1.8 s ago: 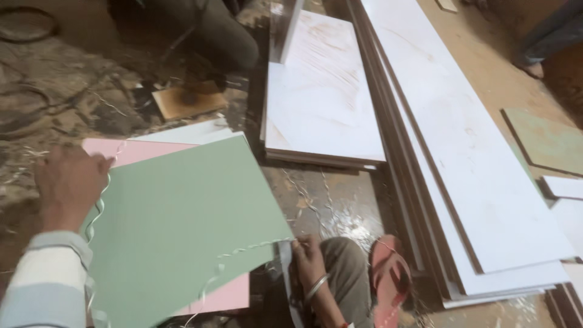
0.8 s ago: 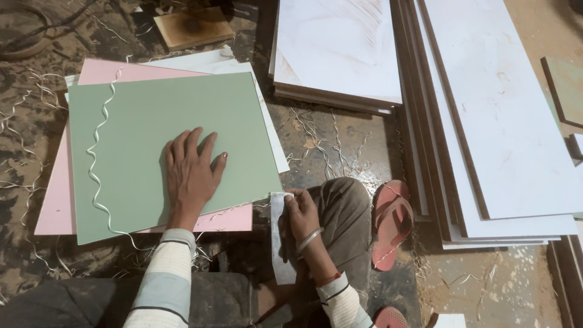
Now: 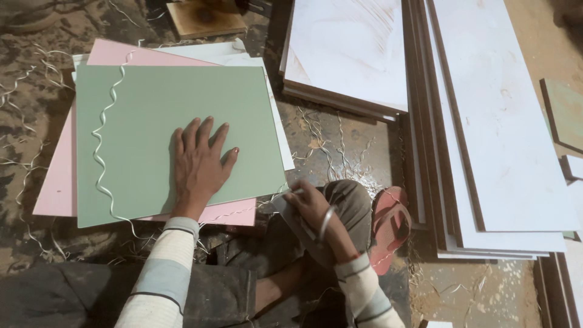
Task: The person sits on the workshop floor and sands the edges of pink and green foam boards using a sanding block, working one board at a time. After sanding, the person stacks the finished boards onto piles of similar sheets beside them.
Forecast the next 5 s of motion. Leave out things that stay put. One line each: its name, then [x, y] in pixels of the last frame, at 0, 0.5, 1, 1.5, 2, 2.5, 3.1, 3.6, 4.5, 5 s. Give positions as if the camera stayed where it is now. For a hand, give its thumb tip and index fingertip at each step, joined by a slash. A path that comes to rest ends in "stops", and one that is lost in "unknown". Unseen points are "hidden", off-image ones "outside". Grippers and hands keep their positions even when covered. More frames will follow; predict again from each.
green laminated board: [178, 141] [178, 135] [180, 136] [182, 131] [188, 131] [188, 131] [188, 131] [188, 131] [187, 131] [190, 141]
flat metal scraper blade: [299, 226] [310, 217] [301, 195] [299, 133] [280, 69] [302, 187] [292, 207] [292, 212] [289, 210] [284, 221]
left hand: [236, 149]/[224, 123] [239, 143]/[221, 118] [245, 145]/[222, 118] [247, 143]/[224, 116] [246, 140]/[224, 114] [258, 182]/[247, 169] outside [103, 169]/[73, 168] [116, 184]/[86, 175] [99, 194]/[90, 194]
right hand: [289, 195]/[293, 194] [303, 193]/[301, 191] [295, 172]/[294, 167] [286, 110]/[284, 109] [279, 38]/[277, 40] [287, 156]/[294, 152] [290, 173]/[287, 169] [289, 174]/[286, 171] [289, 174]/[287, 168] [285, 184]/[289, 173]

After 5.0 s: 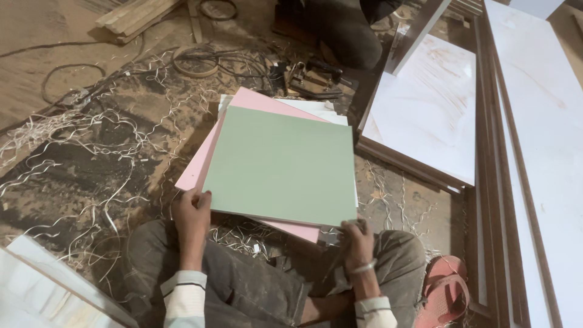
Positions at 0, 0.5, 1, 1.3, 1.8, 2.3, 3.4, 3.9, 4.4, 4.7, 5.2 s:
green laminated board: [282, 164] [315, 197] [299, 219] [283, 242] [357, 299] outside outside outside stops
pink laminated board: [255, 164] [255, 164] [255, 164] [255, 164] [255, 164] [255, 164] [255, 164] [255, 164] [275, 162] [280, 163] [282, 155]
flat metal scraper blade: [338, 255] hidden hidden hidden outside outside outside hidden hidden hidden [325, 257]
left hand: [211, 187]/[203, 186] [236, 198]/[229, 208] [199, 289]/[215, 295] [179, 327]/[193, 314] [236, 284]/[245, 286] [306, 307]/[303, 311] [479, 319]/[480, 308] [254, 208]/[248, 193] [204, 165]/[197, 173] [209, 180]/[203, 194] [218, 178]/[207, 180]
right hand: [346, 220]/[351, 212] [389, 261]/[393, 246] [365, 196]/[369, 183] [383, 217]/[383, 199] outside outside outside outside [314, 208]/[311, 208] [349, 213]/[352, 212] [345, 214]/[345, 216]

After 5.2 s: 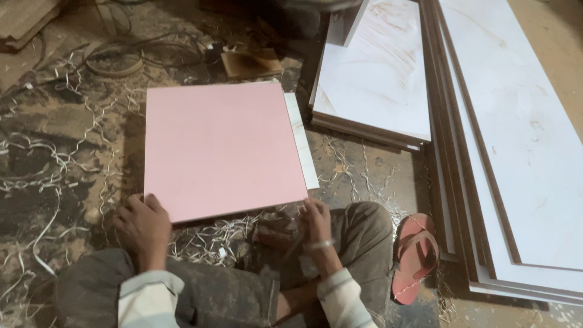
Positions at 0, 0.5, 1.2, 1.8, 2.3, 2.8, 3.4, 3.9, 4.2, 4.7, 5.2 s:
flat metal scraper blade: [293, 248] [315, 307] [315, 243] [317, 245] [318, 228] [318, 185] [318, 165] [316, 197] [317, 198] [316, 150] [315, 125]
left hand: [151, 189]/[140, 194] [267, 167]/[254, 146] [268, 164]/[254, 141] [263, 159]/[243, 142] [265, 165]/[248, 143] [266, 165]/[251, 143] [266, 164]/[251, 142] [271, 185]/[257, 160] [271, 196]/[262, 168] stops
right hand: [307, 198]/[307, 199] [305, 294]/[306, 278] [314, 220]/[316, 211] [316, 220]/[317, 209] [311, 205]/[312, 194] [309, 176]/[308, 162] [309, 154]/[305, 140] [311, 192]/[309, 176] [313, 191]/[312, 175] [309, 138]/[308, 126] [306, 112]/[306, 102]

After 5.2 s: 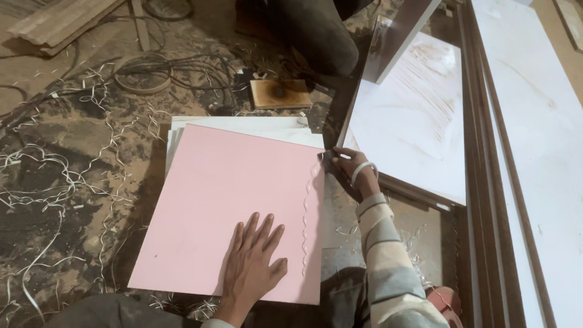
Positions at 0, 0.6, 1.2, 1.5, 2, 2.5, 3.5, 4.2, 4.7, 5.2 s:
pink laminated board: [237, 211] [240, 210] [248, 214] [245, 201] [232, 203] [234, 206] [223, 213] [222, 211] [227, 207] [227, 204]
flat metal scraper blade: [339, 173] [328, 153] [360, 240] [341, 248] outside [314, 311] [327, 315] [329, 308] [326, 222] [322, 162]
left hand: [283, 260]/[279, 227] [221, 294]/[174, 285] [214, 204]/[187, 180] [220, 177]/[204, 148] [246, 261]/[246, 246] [271, 247]/[267, 218] [260, 263]/[263, 232] [282, 248]/[276, 217] [285, 247]/[281, 218] [290, 247]/[286, 217]
right hand: [332, 159]/[333, 147] [324, 155]/[322, 141] [354, 227]/[360, 220] [339, 247]/[348, 235] [343, 311]/[338, 312] [327, 280]/[335, 264] [314, 282]/[317, 270] [318, 280]/[321, 266] [315, 200]/[317, 194] [311, 144]/[310, 136]

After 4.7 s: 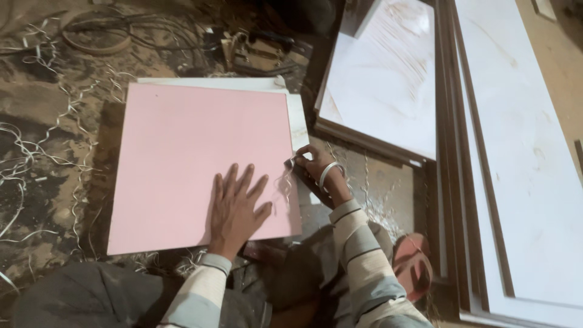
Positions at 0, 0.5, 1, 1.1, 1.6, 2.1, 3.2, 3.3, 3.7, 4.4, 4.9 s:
pink laminated board: [210, 166] [209, 165] [213, 166] [214, 165] [241, 180] [238, 171] [229, 175] stops
flat metal scraper blade: [308, 179] [301, 123] [296, 109] [297, 107] [348, 174] hidden [319, 277] [320, 276] [311, 274] [331, 275] [316, 277]
left hand: [270, 202]/[265, 175] [274, 202]/[269, 175] [276, 203]/[268, 175] [275, 204]/[269, 177] [273, 219]/[279, 199] [232, 160]/[237, 135] [278, 167]/[257, 136] [278, 167]/[258, 137] [278, 170]/[260, 139] [281, 176]/[267, 145] [285, 180]/[273, 149]
right hand: [297, 158]/[298, 153] [290, 104]/[289, 96] [286, 92]/[279, 89] [289, 94]/[281, 92] [347, 153]/[343, 146] [338, 221]/[336, 212] [325, 238]/[327, 233] [326, 238]/[328, 235] [326, 236]/[326, 236] [326, 232]/[332, 232] [316, 236]/[327, 235]

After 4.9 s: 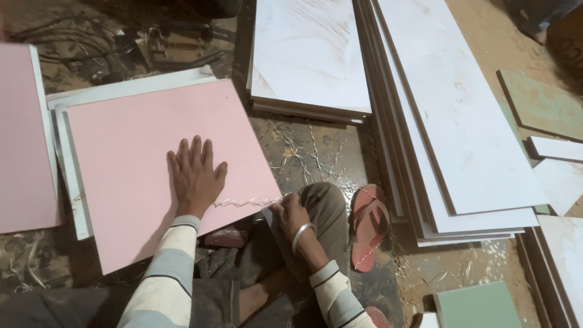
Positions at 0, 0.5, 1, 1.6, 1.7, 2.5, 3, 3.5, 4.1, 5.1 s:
flat metal scraper blade: [282, 241] [283, 243] [291, 236] [292, 229] [293, 230] [291, 253] [291, 250] [295, 235] [276, 161] [251, 102]
left hand: [226, 157]/[208, 130] [235, 221]/[234, 201] [235, 227]/[250, 194] [230, 223]/[250, 194] [232, 222]/[250, 195] [257, 209]/[249, 179] [264, 183]/[243, 162] [254, 193]/[237, 167] stops
right hand: [274, 204]/[285, 202] [285, 211]/[284, 217] [286, 199]/[287, 208] [278, 192]/[279, 190] [279, 193]/[280, 190] [283, 219]/[282, 214] [285, 217]/[284, 213] [284, 204]/[282, 201] [263, 138]/[266, 136] [245, 88]/[235, 86]

